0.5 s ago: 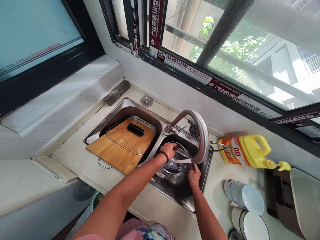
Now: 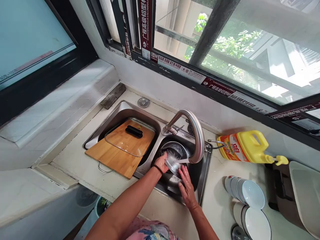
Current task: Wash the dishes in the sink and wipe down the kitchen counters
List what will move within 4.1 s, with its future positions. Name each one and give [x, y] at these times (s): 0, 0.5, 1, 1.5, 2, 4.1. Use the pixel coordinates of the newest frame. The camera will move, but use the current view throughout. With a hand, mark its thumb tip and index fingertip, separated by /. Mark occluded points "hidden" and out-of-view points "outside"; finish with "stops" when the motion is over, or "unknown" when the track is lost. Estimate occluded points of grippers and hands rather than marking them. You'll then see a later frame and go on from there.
stainless steel bowl: [173, 168] [173, 166] [180, 169] [177, 170] [171, 163] [224, 229]
right hand: [180, 182]/[178, 169] [183, 160]/[180, 157] [189, 178]/[191, 170] [185, 170]/[191, 165] [177, 179]/[177, 170] outside

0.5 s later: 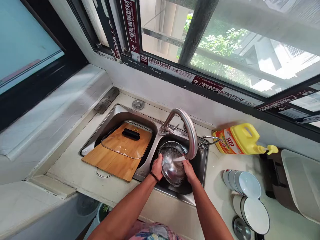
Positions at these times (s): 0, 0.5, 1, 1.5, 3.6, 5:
stainless steel bowl: [173, 165] [179, 167] [177, 169] [170, 162] [224, 222] outside
stainless steel bowl: hidden hidden hidden hidden [171, 156] [180, 164]
right hand: [181, 158]/[178, 155] [188, 175]/[191, 167] [185, 168]/[190, 163] [177, 178]/[176, 169] outside [181, 177]/[181, 172]

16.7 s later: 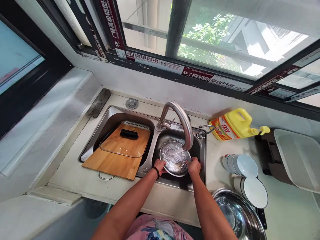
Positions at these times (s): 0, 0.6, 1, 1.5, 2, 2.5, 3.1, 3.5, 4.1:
shallow stainless steel plate: [175, 159] [175, 159] [175, 158] [171, 157] [174, 156] [176, 158] [177, 158] [178, 159] [168, 159]

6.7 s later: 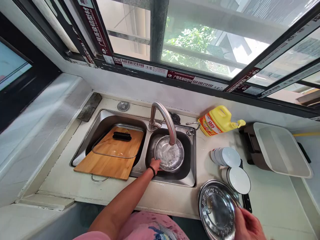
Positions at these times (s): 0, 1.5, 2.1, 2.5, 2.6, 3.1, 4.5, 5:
shallow stainless steel plate: hidden [161, 154] [169, 159] [178, 159] [179, 158] [192, 165] [213, 204] hidden
right hand: [230, 203]/[232, 203] [182, 167]/[182, 165] [179, 158]/[179, 157] [185, 165]/[188, 155] [188, 165]/[190, 153] [208, 182]/[209, 171] [227, 220]/[223, 221] [239, 187]/[246, 170]

